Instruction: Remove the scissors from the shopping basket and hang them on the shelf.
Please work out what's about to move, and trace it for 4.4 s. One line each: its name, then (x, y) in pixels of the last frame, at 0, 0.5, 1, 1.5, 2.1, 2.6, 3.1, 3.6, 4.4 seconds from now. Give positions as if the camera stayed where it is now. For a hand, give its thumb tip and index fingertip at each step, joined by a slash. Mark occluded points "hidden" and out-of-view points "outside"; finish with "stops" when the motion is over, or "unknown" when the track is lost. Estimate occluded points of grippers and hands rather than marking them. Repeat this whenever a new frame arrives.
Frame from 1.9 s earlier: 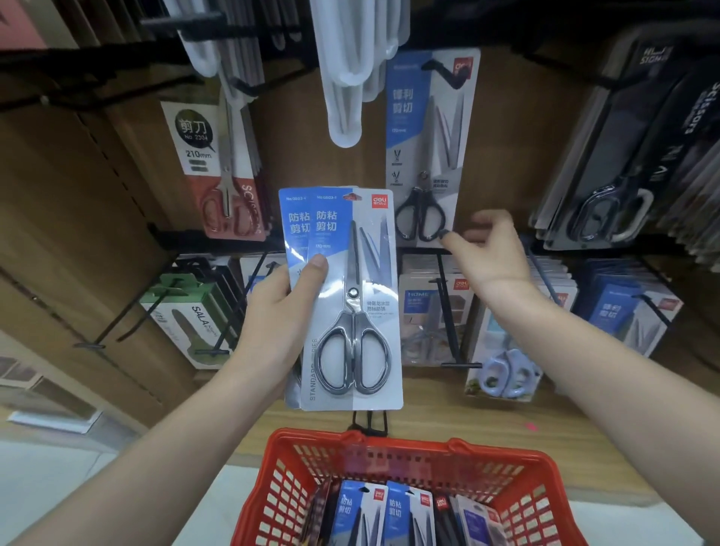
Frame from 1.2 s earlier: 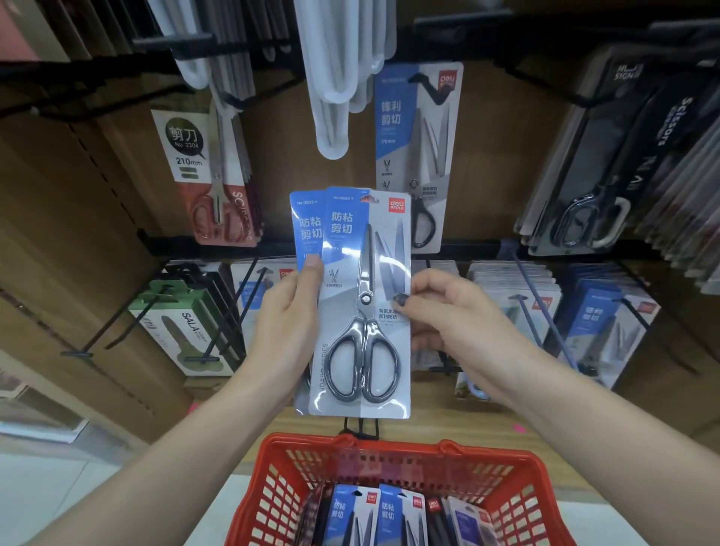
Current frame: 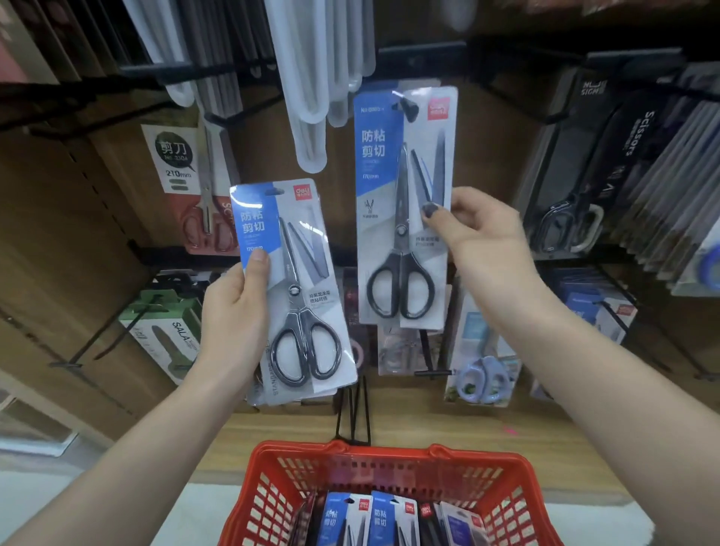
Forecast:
blue-white pack of black scissors: (403, 208) (397, 174) (397, 176) (397, 176) hidden hidden hidden hidden hidden
blue-white pack of black scissors: (295, 289) (310, 299) (333, 306) (386, 275) (403, 213) (399, 175) (399, 175) (399, 175) hidden
blue-white pack of black scissors: hidden hidden hidden (287, 295) (298, 303) (312, 304) (352, 317) (411, 254) (404, 191)
blue-white pack of navy scissors: hidden hidden hidden hidden hidden hidden (301, 229) (317, 283) (322, 278)
left hand: (255, 246)/(270, 294) (271, 253)/(286, 295) (297, 261)/(314, 307) (263, 252)/(291, 282) (281, 265)/(300, 293) (299, 314)/(316, 294) (334, 304)/(316, 280) (305, 277)/(285, 267) (313, 288)/(292, 275)
right hand: (428, 207)/(416, 208) (411, 202)/(441, 190) (355, 315)/(371, 317) (419, 299)/(432, 292) (420, 234)/(430, 233) (421, 237)/(440, 229) (371, 319)/(386, 317) (441, 296)/(455, 291) (422, 215)/(438, 218)

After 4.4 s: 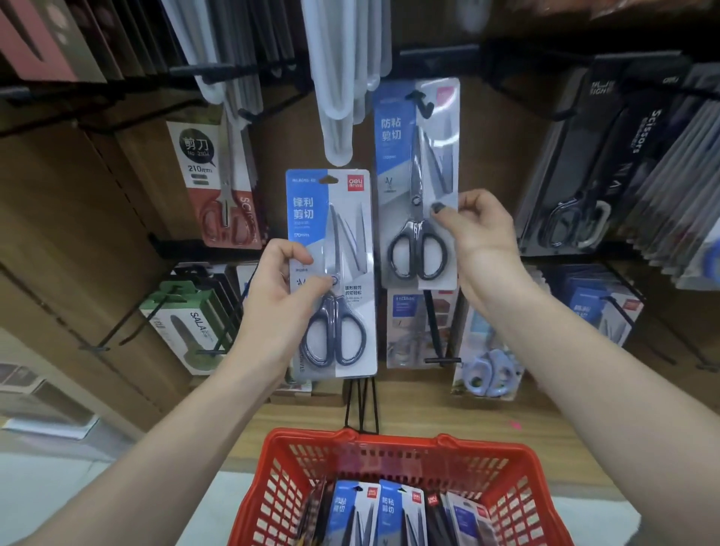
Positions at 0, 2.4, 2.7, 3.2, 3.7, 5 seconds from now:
blue-white pack of navy scissors: (332, 274) (410, 197) (401, 208) stops
blue-white pack of black scissors: (402, 517) (402, 517) (402, 517) (402, 517) outside outside
blue-white pack of black scissors: (353, 516) (353, 516) (353, 516) (353, 516) outside outside
left hand: (330, 277)/(311, 264) (347, 123)/(370, 80) (364, 211)/(387, 153) (364, 531)/(345, 497) outside outside
right hand: (434, 208)/(450, 211) (434, 178)/(453, 179) (457, 242)/(467, 230) (428, 530)/(432, 529) outside outside

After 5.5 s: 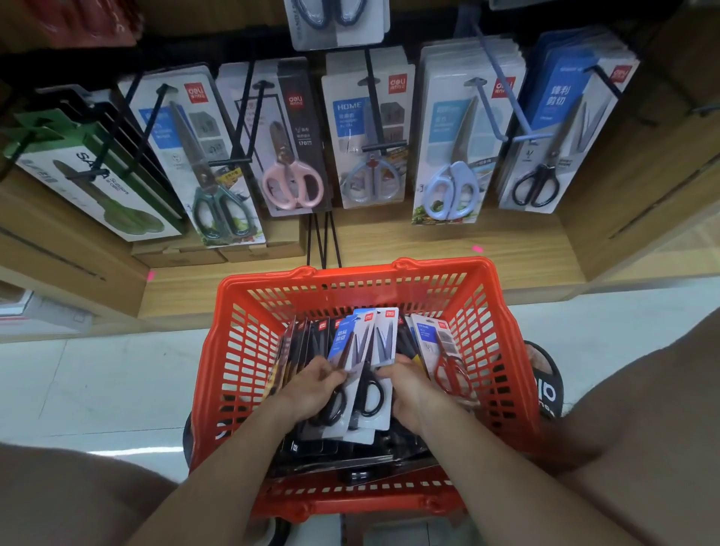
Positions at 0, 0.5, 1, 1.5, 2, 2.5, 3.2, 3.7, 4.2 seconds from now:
blue-white pack of black scissors: (341, 375) hidden hidden hidden outside outside outside outside outside
blue-white pack of black scissors: hidden hidden (316, 389) (244, 82) (260, 67) (237, 32) outside (202, 73) (204, 66)
left hand: (346, 364)/(335, 379) (349, 356)/(346, 352) (303, 325)/(325, 279) (195, 119)/(199, 80) (203, 91)/(191, 46) (197, 74)/(184, 31) (260, 86)/(237, 46) (139, 16)/(203, 47) outside/(202, 58)
right hand: (377, 381)/(367, 364) (378, 357)/(365, 343) (432, 315)/(404, 296) (456, 87)/(431, 54) outside outside (231, 11)/(279, 36) (343, 16)/(323, 11) outside

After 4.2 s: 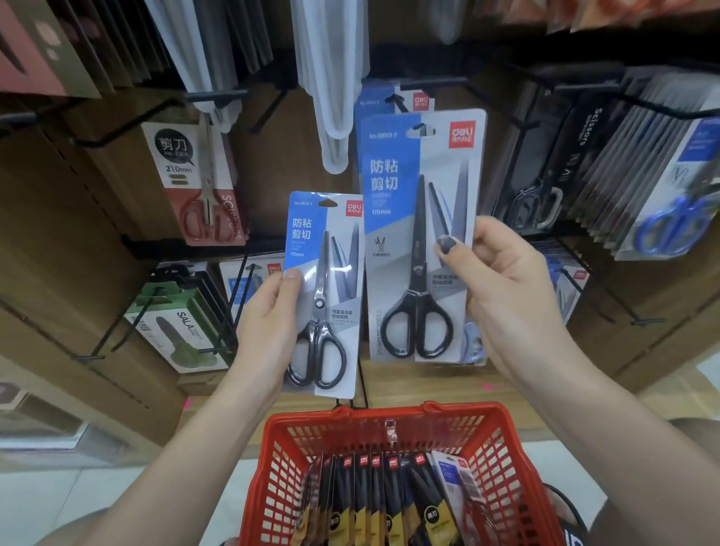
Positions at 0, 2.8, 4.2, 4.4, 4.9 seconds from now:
blue-white pack of black scissors: (322, 295) (399, 184) hidden hidden hidden
bunch of dark and yellow scissor packs: (317, 504) (317, 504) (317, 504) (330, 538) (345, 542)
left hand: (294, 263)/(316, 285) (338, 135)/(339, 73) (339, 524)/(309, 536) (328, 517)/(298, 525) (337, 534)/(322, 539)
right hand: (443, 241)/(428, 230) (418, 185)/(435, 194) (359, 528)/(393, 495) (359, 518)/(400, 491) (361, 514)/(400, 495)

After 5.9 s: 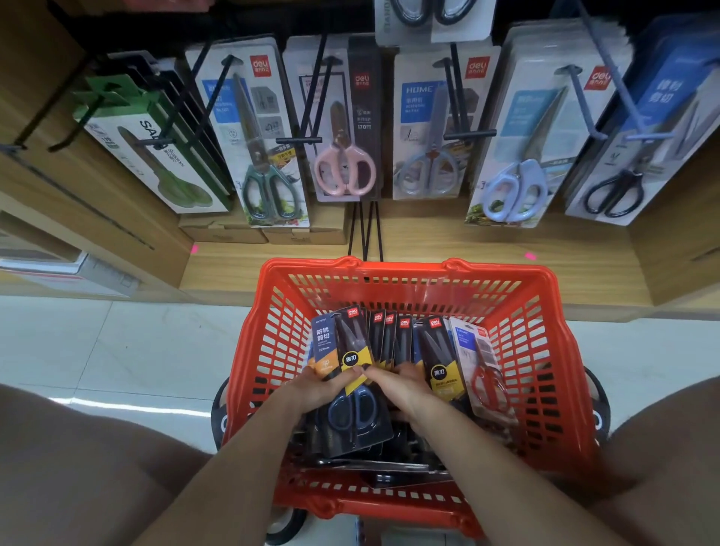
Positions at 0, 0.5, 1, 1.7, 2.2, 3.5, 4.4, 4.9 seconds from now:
bunch of dark and yellow scissor packs: (349, 383) (353, 387) (361, 400) (359, 411) (377, 423) hidden hidden outside
left hand: (363, 362)/(320, 369) (360, 365)/(319, 364) (365, 365)/(328, 365) (356, 358)/(332, 371) (364, 365)/(349, 371) outside/(467, 10) outside outside
right hand: (359, 365)/(387, 369) (364, 366)/(386, 369) (364, 367)/(378, 371) (353, 377)/(381, 375) (356, 378)/(372, 367) outside outside outside

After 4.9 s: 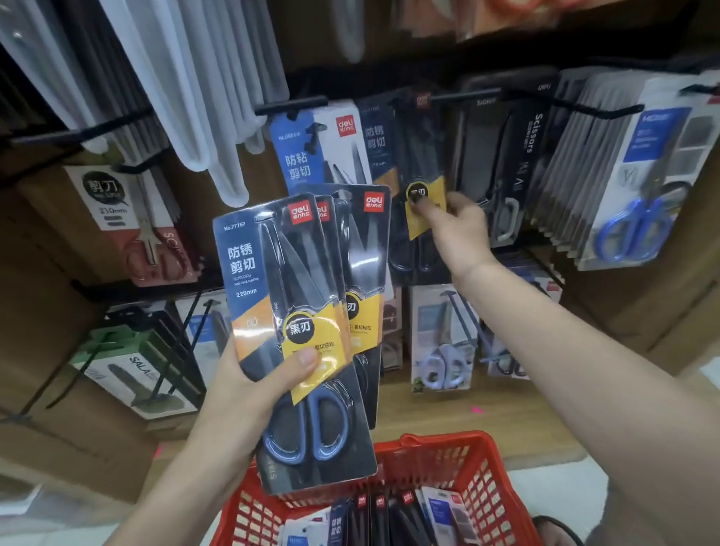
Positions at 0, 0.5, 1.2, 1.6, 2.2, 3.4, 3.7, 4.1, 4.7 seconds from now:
dark pack of blue-handled scissors: (407, 186) (404, 139) (404, 139) (404, 139) hidden hidden hidden hidden hidden
dark pack of blue-handled scissors: (362, 293) (390, 284) (419, 299) (480, 281) (446, 242) (404, 171) stops
small dark pack of blue-handled scissors: hidden hidden hidden hidden hidden hidden hidden (411, 281) (422, 269)
bunch of dark and yellow scissor packs: (295, 343) (320, 340) (346, 355) (315, 346) (306, 341) (338, 335) (341, 333) (355, 336) (332, 319)
left hand: (312, 362)/(292, 315) (342, 366)/(311, 317) (370, 375)/(341, 320) (339, 365)/(308, 314) (328, 361)/(298, 314) (360, 355)/(325, 308) (363, 343)/(333, 301) (375, 354)/(361, 318) (364, 349)/(338, 311)
right hand: (417, 199)/(417, 211) (416, 217)/(433, 204) (437, 274)/(437, 307) (524, 272)/(502, 295) (486, 239)/(487, 280) (443, 199)/(445, 203) (389, 272)/(372, 294) (395, 295)/(408, 311) (429, 264)/(432, 302)

